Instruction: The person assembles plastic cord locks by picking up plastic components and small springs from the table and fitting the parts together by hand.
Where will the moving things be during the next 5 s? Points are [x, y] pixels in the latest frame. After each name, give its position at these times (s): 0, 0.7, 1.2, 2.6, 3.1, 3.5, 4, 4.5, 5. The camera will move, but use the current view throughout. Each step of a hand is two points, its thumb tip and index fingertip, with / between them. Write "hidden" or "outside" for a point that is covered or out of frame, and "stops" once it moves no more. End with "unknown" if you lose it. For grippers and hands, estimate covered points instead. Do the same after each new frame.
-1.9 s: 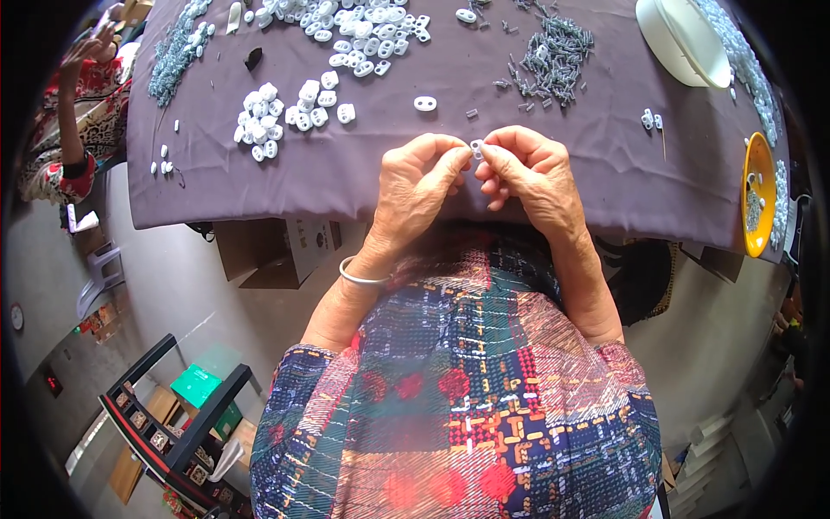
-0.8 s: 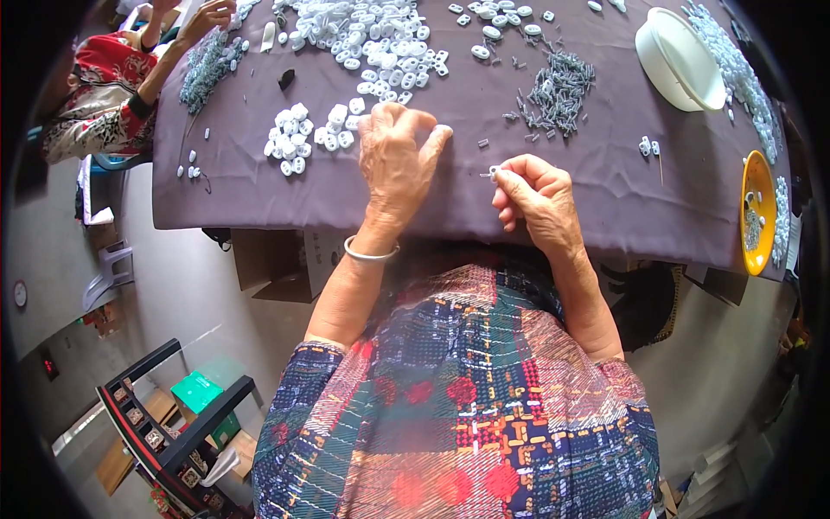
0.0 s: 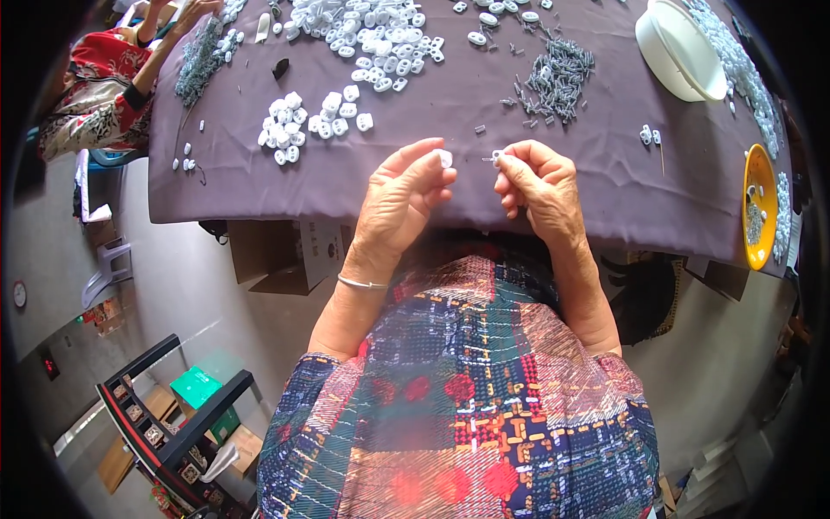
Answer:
white oval cord lock housing: [445, 158] [444, 159] [454, 164] [448, 165] [436, 168] [429, 165] [446, 161] [462, 177] [465, 187]
white cord lock plunger with spring: [497, 158] [497, 158] [497, 160] [495, 169] [496, 170] [496, 171] [495, 172] [498, 175] [490, 181]
left hand: [428, 157]/[434, 140] [440, 168]/[438, 152] [445, 163]/[448, 153] [449, 165]/[441, 146] [434, 181]/[426, 161] [430, 173]/[417, 164] [443, 166]/[438, 156] [452, 174]/[459, 174] [458, 184]/[461, 180]

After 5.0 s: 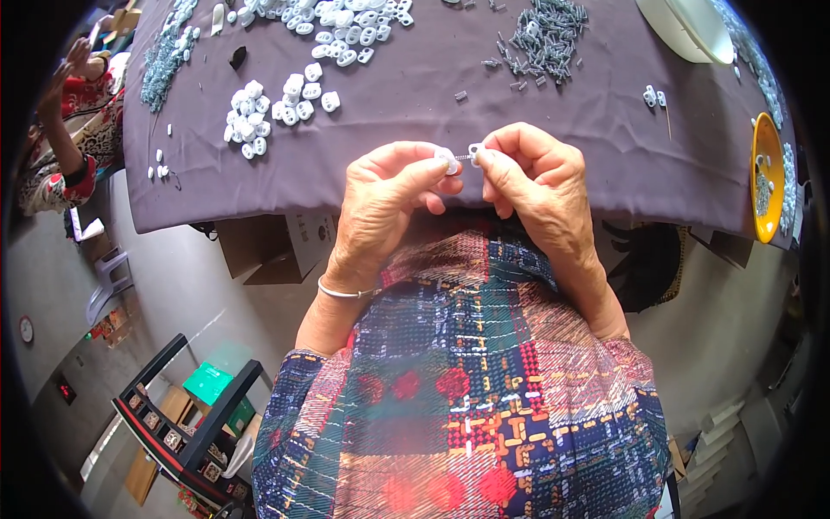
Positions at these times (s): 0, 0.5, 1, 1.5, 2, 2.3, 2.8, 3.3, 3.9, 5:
white oval cord lock housing: [447, 162] [452, 165] [452, 169] [452, 176] [452, 177] [452, 175] [451, 170] [448, 155] [457, 149] [452, 146]
white cord lock plunger with spring: [475, 154] [471, 158] [466, 164] [461, 169] [460, 171] [460, 170] [459, 164] [456, 152] stops
left hand: [438, 161]/[442, 155] [433, 161]/[442, 156] [440, 169]/[447, 163] [440, 175]/[446, 169] [440, 177]/[446, 170] [441, 176]/[445, 169] [443, 172]/[446, 165] [437, 153]/[443, 151] [431, 144]/[439, 145] [438, 145]/[446, 143]

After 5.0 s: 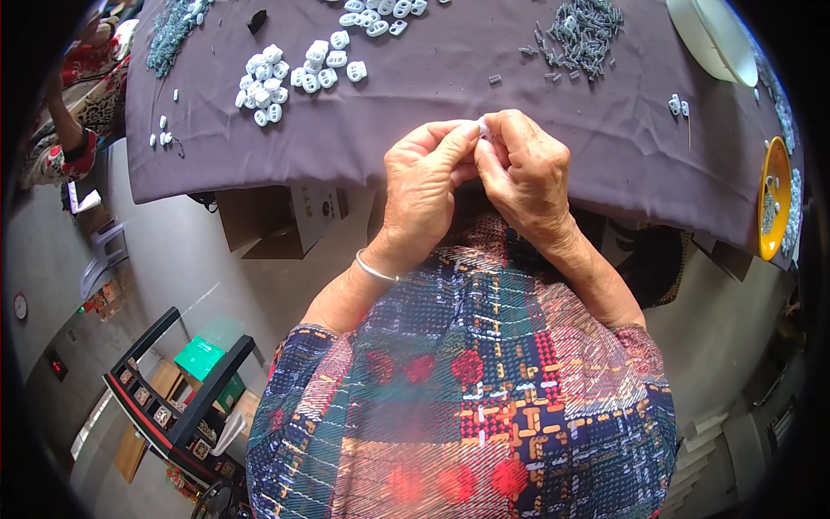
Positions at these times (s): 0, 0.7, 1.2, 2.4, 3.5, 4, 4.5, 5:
right hand: [486, 138]/[489, 124] [488, 139]/[492, 122] [490, 141]/[490, 129] [494, 126]/[491, 131] [499, 126]/[498, 131] [496, 132]/[492, 138] stops

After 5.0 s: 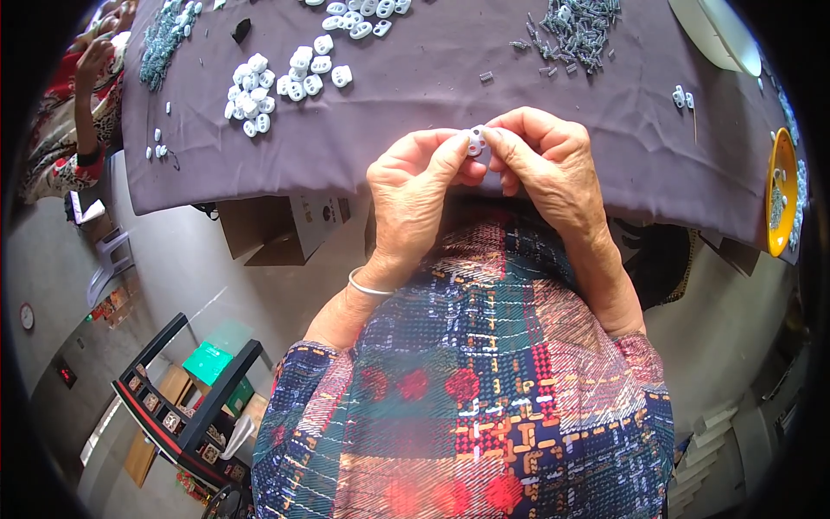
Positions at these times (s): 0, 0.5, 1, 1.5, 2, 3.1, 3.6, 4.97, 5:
white oval cord lock housing: [475, 141] [474, 141] [472, 137] [476, 131] [479, 128] [470, 124] [472, 126] [453, 111] [452, 107]
white cord lock plunger with spring: [482, 135] [480, 135] [477, 133] [480, 131] [483, 129] [475, 126] [476, 128] [506, 107] [507, 106]
left hand: [460, 138]/[466, 136] [463, 138]/[466, 133] [460, 131]/[463, 127] [453, 125]/[461, 127] [459, 125]/[467, 126] [450, 121]/[458, 120] [452, 123]/[461, 122] [445, 109]/[449, 106] [445, 107]/[449, 104]
right hand: [489, 132]/[481, 133] [485, 129]/[481, 133] [478, 132]/[478, 127] [479, 143]/[485, 124] [483, 140]/[485, 125] [476, 139]/[482, 132] [476, 136]/[473, 118] [514, 101]/[511, 107] [515, 101]/[511, 107]

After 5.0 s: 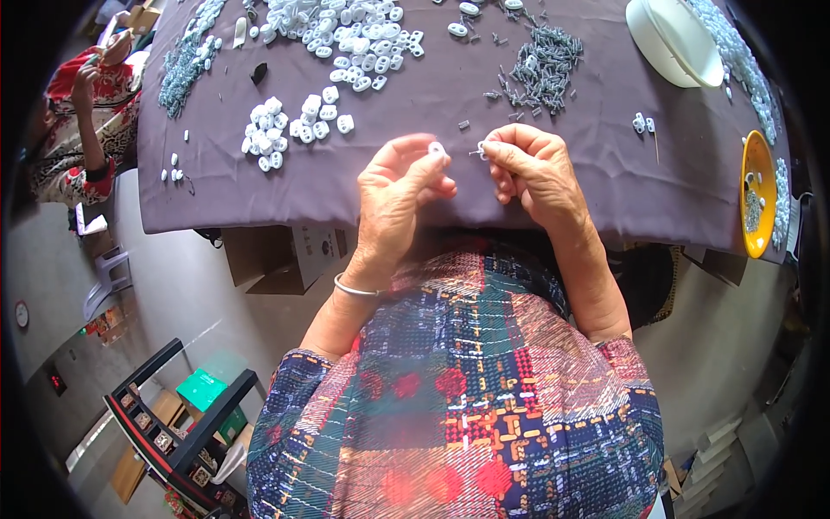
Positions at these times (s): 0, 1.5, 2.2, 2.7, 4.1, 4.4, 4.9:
white oval cord lock housing: [437, 152] [464, 118] [435, 129] [424, 133] [448, 147] [449, 151] [450, 157]
white cord lock plunger with spring: [482, 149] [474, 109] [481, 109] [475, 123] [463, 138] [461, 143] [457, 147]
left hand: [431, 152]/[435, 149] [455, 117]/[460, 115] [436, 121]/[445, 113] [425, 136]/[419, 125] [430, 145]/[439, 138] unknown
right hand: [488, 144]/[486, 150] [478, 105]/[476, 111] [484, 103]/[481, 111] [481, 117]/[477, 123] [469, 137]/[470, 144] [464, 138]/[467, 147] [460, 142]/[462, 155]

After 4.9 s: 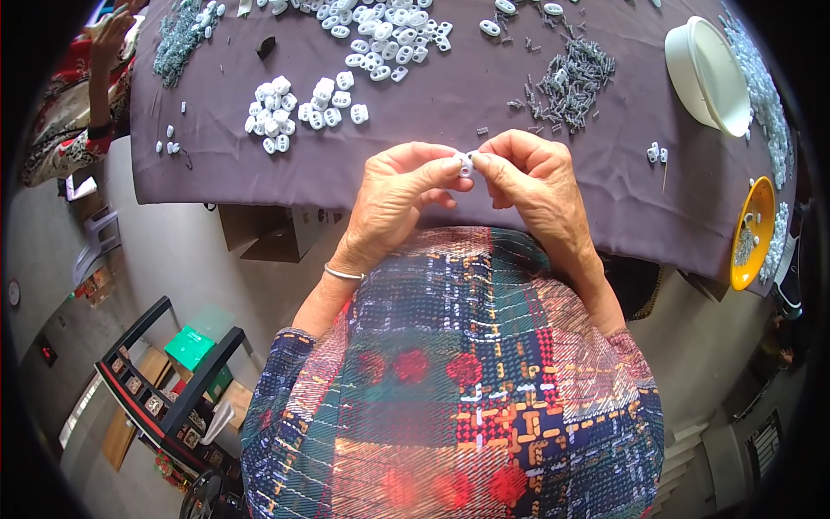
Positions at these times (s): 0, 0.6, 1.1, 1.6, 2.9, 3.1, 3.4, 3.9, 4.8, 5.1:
white oval cord lock housing: [464, 165] [464, 172] [464, 164] [463, 163] [465, 171] [465, 167] [462, 165] [464, 160] [470, 144] [473, 146]
left hand: [450, 162]/[456, 156] [451, 169]/[457, 163] [449, 161]/[455, 154] [450, 161]/[455, 154] [456, 170]/[457, 164] [457, 167]/[457, 161] [452, 163]/[454, 159] [453, 157]/[456, 153] [447, 141]/[453, 137] [451, 142]/[458, 140]
right hand: [478, 156]/[477, 166] [475, 161]/[478, 173] [477, 155]/[470, 160] [479, 156]/[474, 163] [473, 165]/[472, 172] [474, 161]/[472, 165] [471, 156]/[468, 162] [470, 152]/[467, 158] [473, 159]/[476, 140] [477, 159]/[480, 145]

